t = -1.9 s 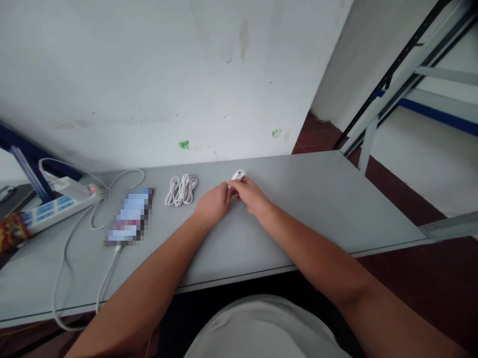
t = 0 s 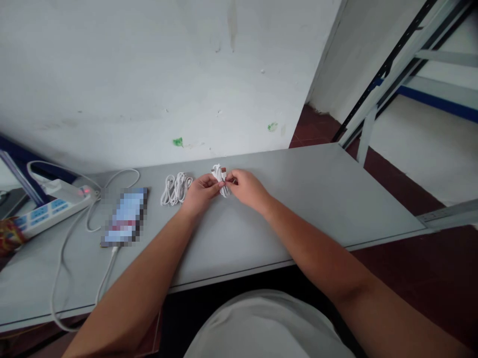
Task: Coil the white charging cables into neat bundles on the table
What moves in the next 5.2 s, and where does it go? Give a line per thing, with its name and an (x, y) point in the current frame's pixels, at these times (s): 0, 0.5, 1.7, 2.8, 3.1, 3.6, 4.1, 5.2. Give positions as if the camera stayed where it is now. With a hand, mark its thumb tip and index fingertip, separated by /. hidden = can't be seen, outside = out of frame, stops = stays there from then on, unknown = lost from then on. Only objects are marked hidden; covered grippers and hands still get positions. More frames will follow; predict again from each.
left hand: (224, 184)/(222, 182) (223, 183)/(220, 182) (230, 190)/(233, 189) (223, 186)/(224, 185) stops
right hand: (225, 183)/(227, 185) (225, 183)/(220, 187) (222, 185)/(232, 184) (224, 188)/(233, 193) (226, 185)/(234, 192) (222, 181)/(230, 189) (226, 179)/(233, 187) (225, 179)/(228, 188)

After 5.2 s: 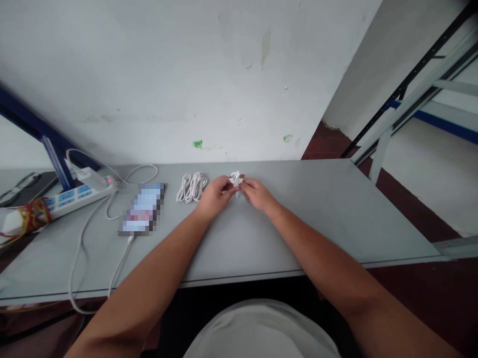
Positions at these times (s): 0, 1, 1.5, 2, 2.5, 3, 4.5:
coiled white charging cable: (236, 182) (242, 180) (258, 177) (237, 183) (223, 177) (186, 181) (188, 186)
left hand: (239, 188)/(237, 186) (236, 185)/(237, 193) (235, 189)/(238, 192) (230, 180)/(226, 192) (224, 178)/(220, 188) (188, 183)/(183, 188) (235, 202)/(230, 186)
right hand: (240, 182)/(242, 191) (243, 183)/(246, 177) (260, 183)/(257, 181) (239, 186)/(240, 183) (236, 186)/(239, 189) (242, 188)/(242, 191) unknown

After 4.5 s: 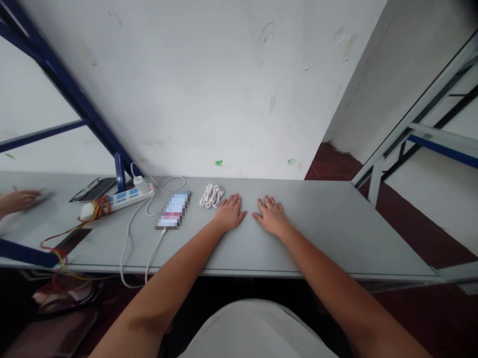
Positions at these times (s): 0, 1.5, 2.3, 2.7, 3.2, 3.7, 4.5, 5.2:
coiled white charging cable: (208, 195) (216, 189) (248, 195) (245, 197) (246, 194) (249, 194) (245, 199) (247, 199)
left hand: (245, 212)/(241, 198) (218, 193)/(214, 196) (249, 199)/(247, 203) (248, 196)/(248, 198) (247, 198)/(247, 196) (248, 199)/(248, 196) (248, 196)/(250, 200) (248, 197)/(250, 201)

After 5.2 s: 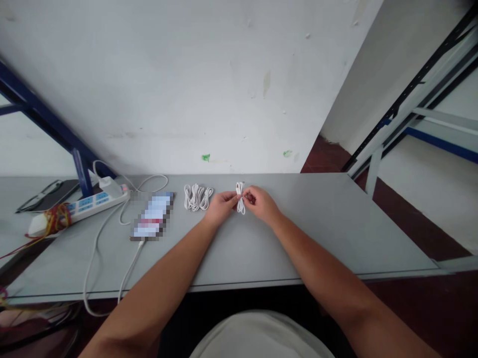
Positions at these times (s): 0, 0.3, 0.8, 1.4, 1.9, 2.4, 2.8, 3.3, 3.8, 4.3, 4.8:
coiled white charging cable: (240, 198) (241, 197) (241, 195) (241, 195) (232, 190) (236, 192) (242, 194) stops
left hand: (242, 196)/(244, 201) (245, 203)/(246, 203) (243, 202)/(247, 200) (241, 199)/(240, 185) (233, 191)/(235, 189) (235, 192)/(238, 195) (240, 197)/(244, 197) (240, 201)/(245, 200) (239, 197)/(240, 193) (239, 198)/(239, 196) (237, 201)/(236, 200)
right hand: (244, 200)/(244, 199) (246, 199)/(245, 200) (245, 199)/(244, 200) (247, 196)/(244, 198) (260, 208)/(259, 210) (244, 196)/(244, 196) (242, 196)/(243, 198) (245, 197)/(244, 197) stops

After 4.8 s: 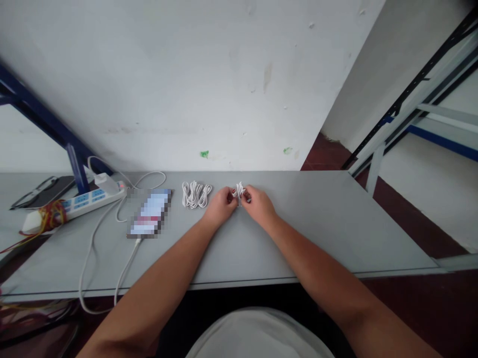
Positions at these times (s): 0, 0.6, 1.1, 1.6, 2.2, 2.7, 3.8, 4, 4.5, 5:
coiled white charging cable: (239, 191) (238, 191) (236, 193) (238, 201) (238, 201) (236, 192) (238, 191) (238, 190) (238, 203) (238, 197)
left hand: (236, 199)/(235, 197) (231, 196)/(231, 199) (232, 200)/(235, 204) (231, 205)/(238, 208) (231, 204)/(238, 206) (233, 196)/(231, 200) (231, 197)/(230, 204) (231, 197)/(230, 203) (229, 201)/(236, 202) (234, 198)/(232, 203)
right hand: (243, 197)/(242, 197) (247, 195)/(246, 196) (246, 202)/(244, 203) (246, 208)/(243, 210) (246, 207)/(244, 209) (244, 197)/(246, 199) (247, 196)/(247, 199) (248, 195)/(246, 198) (245, 204)/(245, 206) (242, 198)/(246, 201)

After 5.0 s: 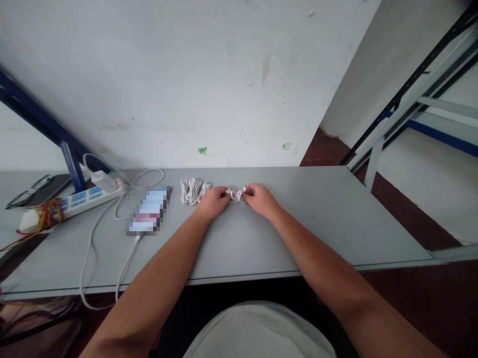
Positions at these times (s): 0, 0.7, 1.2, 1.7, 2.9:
coiled white charging cable: (237, 194) (241, 193) (238, 190) (239, 188) (245, 189)
left hand: (233, 195)/(231, 200) (243, 204)/(245, 198) (239, 193)/(240, 198) (239, 193)/(243, 195) (242, 200)/(243, 197)

